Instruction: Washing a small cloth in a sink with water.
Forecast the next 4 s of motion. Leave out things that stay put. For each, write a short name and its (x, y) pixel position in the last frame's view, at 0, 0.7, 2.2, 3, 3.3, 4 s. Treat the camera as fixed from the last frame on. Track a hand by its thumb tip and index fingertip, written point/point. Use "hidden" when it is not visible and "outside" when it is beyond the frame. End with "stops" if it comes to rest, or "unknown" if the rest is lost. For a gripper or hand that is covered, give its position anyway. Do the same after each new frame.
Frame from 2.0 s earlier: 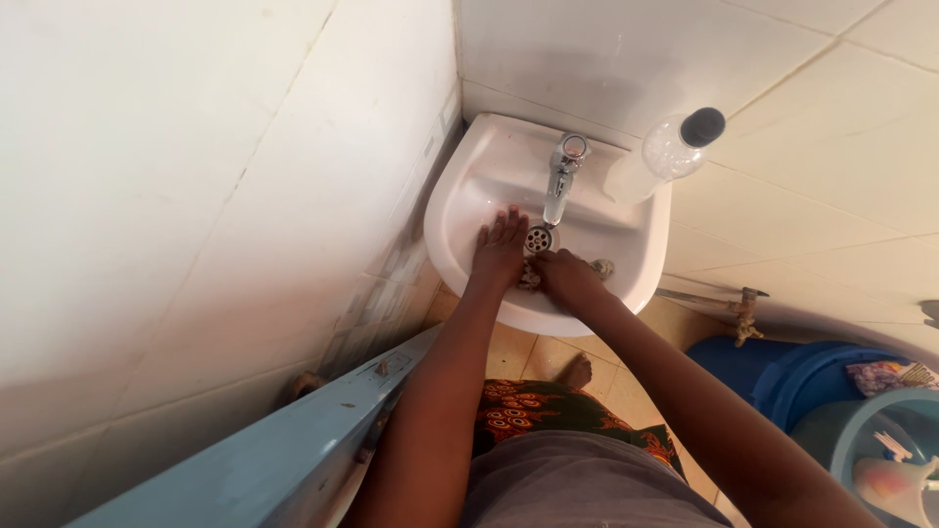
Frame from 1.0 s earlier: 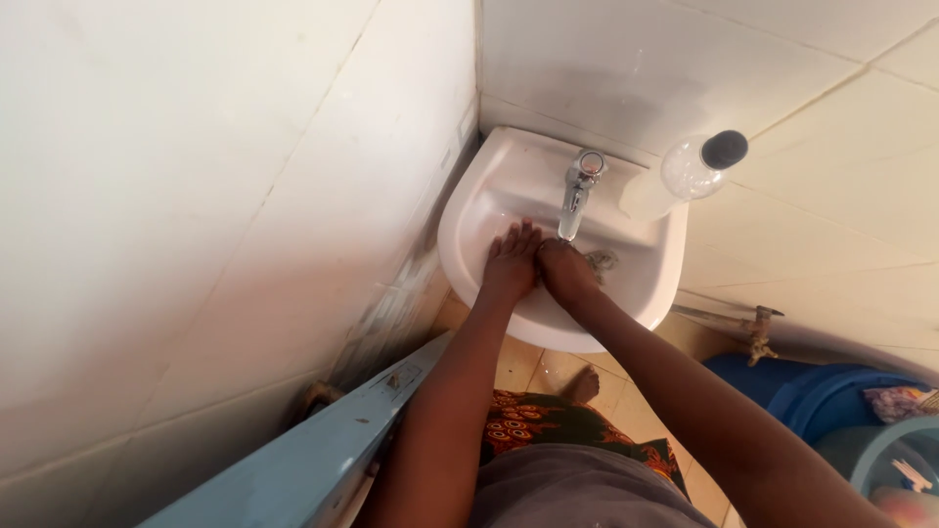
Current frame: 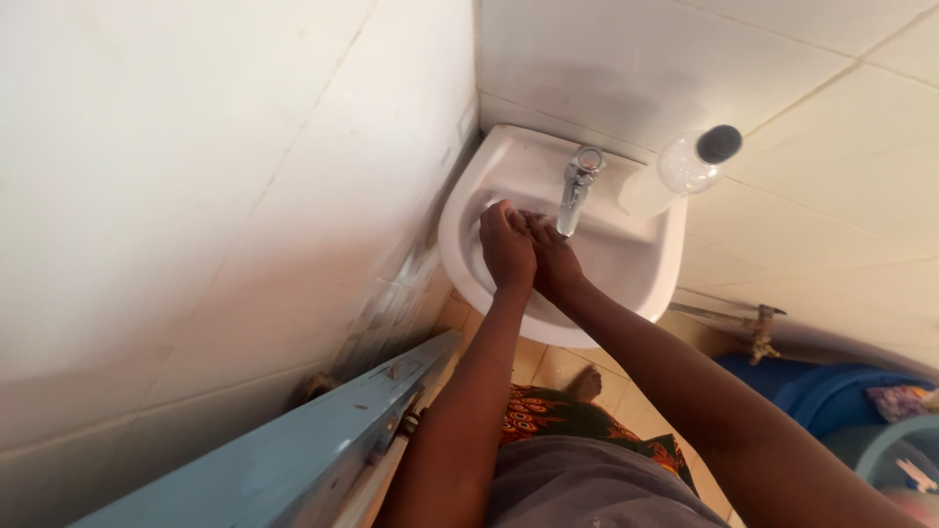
small grey-beige cloth: hidden (561, 259) (560, 267) (567, 270) (576, 279) (577, 283)
left hand: (514, 216)/(508, 203) (548, 282)/(542, 223) (541, 265)/(544, 227) (546, 284)/(543, 223) stops
right hand: (524, 257)/(512, 220) (569, 264)/(558, 252) (567, 295)/(559, 261) (568, 303)/(572, 252) (575, 296)/(586, 269) (582, 300)/(585, 280)

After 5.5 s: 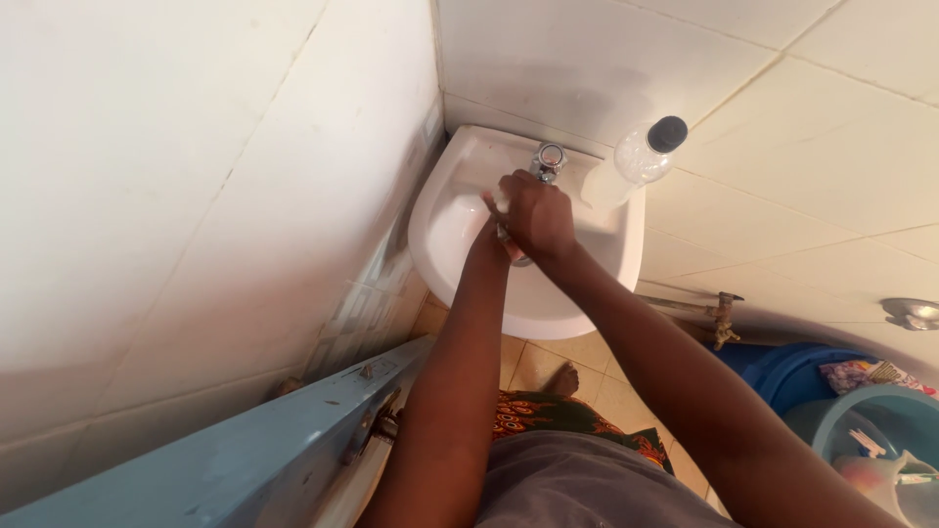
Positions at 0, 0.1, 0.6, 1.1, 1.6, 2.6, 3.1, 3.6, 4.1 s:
small grey-beige cloth: (503, 220) (508, 215) (522, 238) (543, 278) (517, 224) (543, 196) (522, 168) (506, 162) (489, 156)
left hand: (518, 195)/(531, 191) (520, 193)/(535, 190) (532, 186)/(556, 188) (534, 184)/(552, 182) (540, 180)/(560, 186) (528, 189)/(543, 196) (547, 197)/(545, 203) (555, 178)/(546, 194) (559, 193)/(542, 180)
right hand: (489, 196)/(510, 197) (496, 203)/(520, 207) (519, 245)/(517, 225) (533, 271)/(535, 248) (516, 224)/(521, 190) (536, 192)/(540, 166) (529, 170)/(532, 151) (532, 152)/(538, 151) (488, 151)/(477, 114)

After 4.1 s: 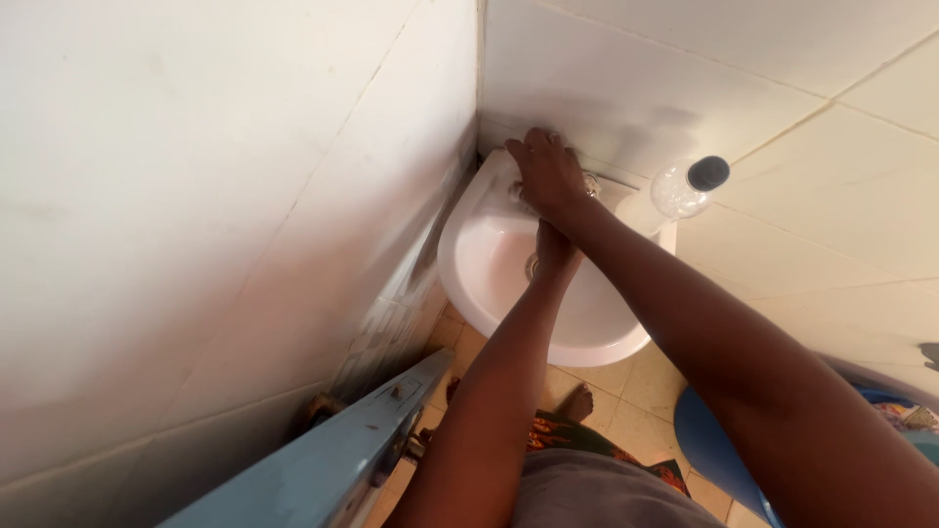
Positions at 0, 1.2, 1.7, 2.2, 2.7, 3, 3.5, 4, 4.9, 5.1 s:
small grey-beige cloth: (521, 189) (513, 203) (586, 241) (588, 281) (562, 258) (556, 242) (541, 241) (548, 243) (556, 246) (553, 239)
left hand: (585, 226)/(568, 212) (569, 218)/(558, 197) (575, 228)/(576, 236) (587, 223)/(568, 238) (560, 216)/(574, 223) (550, 217)/(564, 221) (542, 202)/(584, 222) (525, 199)/(579, 214) (521, 201)/(564, 217) (518, 201)/(571, 223)
right hand: (520, 185)/(511, 148) (515, 208)/(515, 187) (597, 254)/(602, 223) (602, 298)/(594, 261) (573, 268)/(568, 238) (571, 254)/(560, 236) (553, 258)/(543, 242) (560, 242)/(551, 234) stops

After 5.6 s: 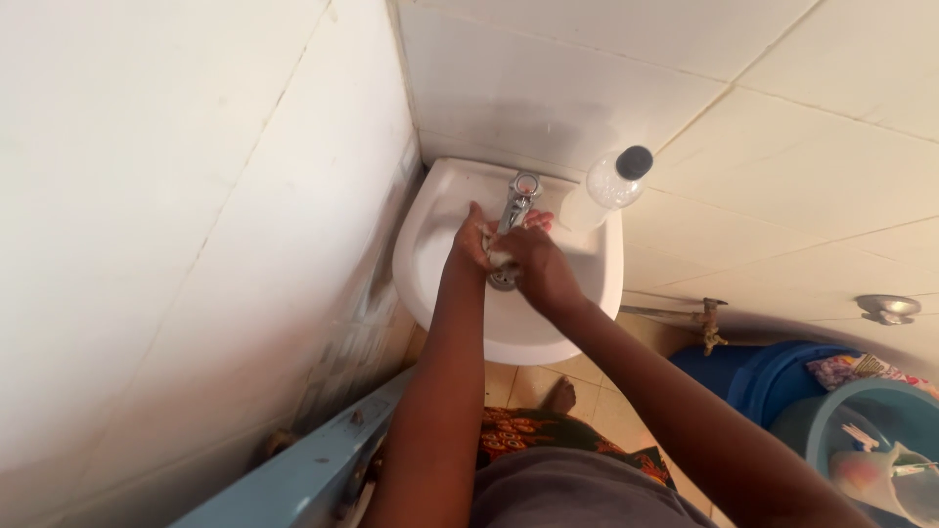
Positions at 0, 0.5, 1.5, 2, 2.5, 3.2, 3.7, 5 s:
small grey-beige cloth: (499, 254) (535, 239) (509, 324) (501, 329) (507, 291) (457, 217) (494, 177) (471, 172)
left hand: (472, 200)/(537, 212) (502, 196)/(520, 206) (472, 259)/(482, 251) (473, 266)/(474, 260) (480, 253)/(486, 264) (463, 224)/(454, 215) (505, 191)/(489, 163) (474, 193)/(474, 178)
right hand: (509, 264)/(497, 247) (547, 250)/(538, 218) (520, 327)/(499, 321) (497, 330)/(489, 327) (520, 277)/(508, 260) (508, 215)/(507, 208) (515, 221)/(540, 214) (526, 215)/(541, 202)

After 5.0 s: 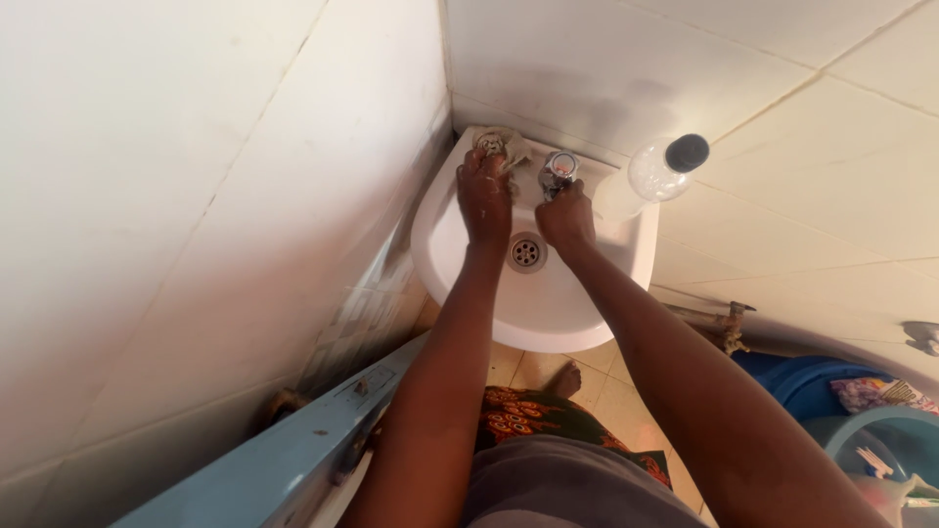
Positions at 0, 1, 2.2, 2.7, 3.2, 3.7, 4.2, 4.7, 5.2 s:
small grey-beige cloth: (500, 150) (484, 148) (525, 153) (518, 156) (486, 135) (489, 136) (519, 212) (550, 246) (577, 254)
left hand: (501, 172)/(503, 157) (488, 170)/(487, 156) (524, 170)/(528, 151) (519, 174)/(527, 160) (493, 156)/(489, 139) (498, 159)/(493, 138) (524, 218)/(502, 207) (525, 222)/(530, 234) (545, 210)/(560, 216)
right hand: (551, 203)/(569, 191) (552, 202)/(569, 187) (536, 188)/(566, 187) (529, 184)/(564, 187) (550, 200)/(565, 184) (545, 199)/(562, 188) (562, 254)/(543, 252) (546, 264)/(549, 247) (594, 256)/(592, 236)

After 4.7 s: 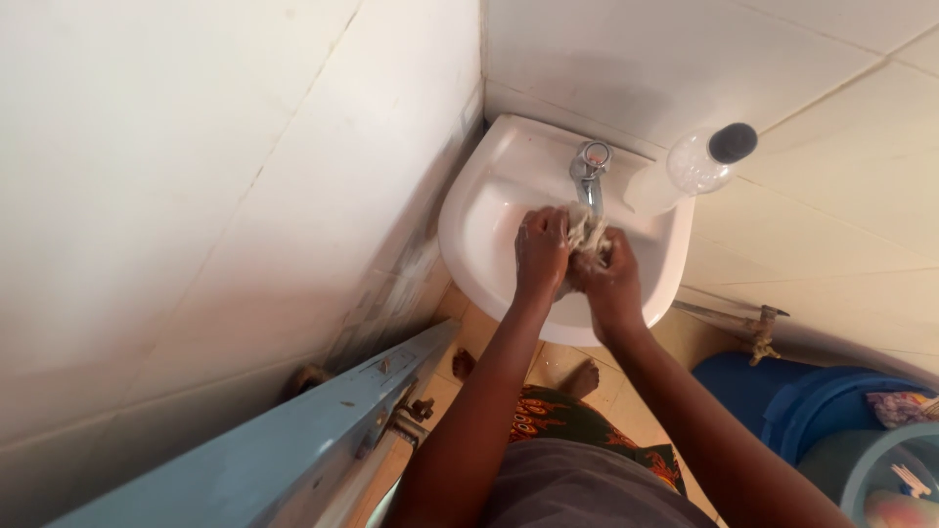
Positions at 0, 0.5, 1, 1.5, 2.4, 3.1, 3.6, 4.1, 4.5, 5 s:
small grey-beige cloth: (584, 236) (612, 245) (573, 214) (552, 218) (561, 209) (594, 236) (579, 250) stops
left hand: (560, 210)/(564, 223) (580, 201)/(595, 207) (566, 209)/(581, 203) (541, 188)/(589, 190) (544, 209)/(567, 204) (571, 221)/(569, 215) (570, 220)/(567, 219) (573, 219)/(569, 220) (570, 221)/(566, 223) (565, 223)/(557, 223)
right hand: (580, 254)/(583, 237) (629, 247)/(628, 228) (570, 218)/(577, 201) (549, 225)/(560, 209) (563, 219)/(564, 196) (604, 213)/(599, 209) (598, 213)/(577, 210) (595, 211)/(585, 211) (586, 207)/(579, 213) (582, 221)/(572, 220)

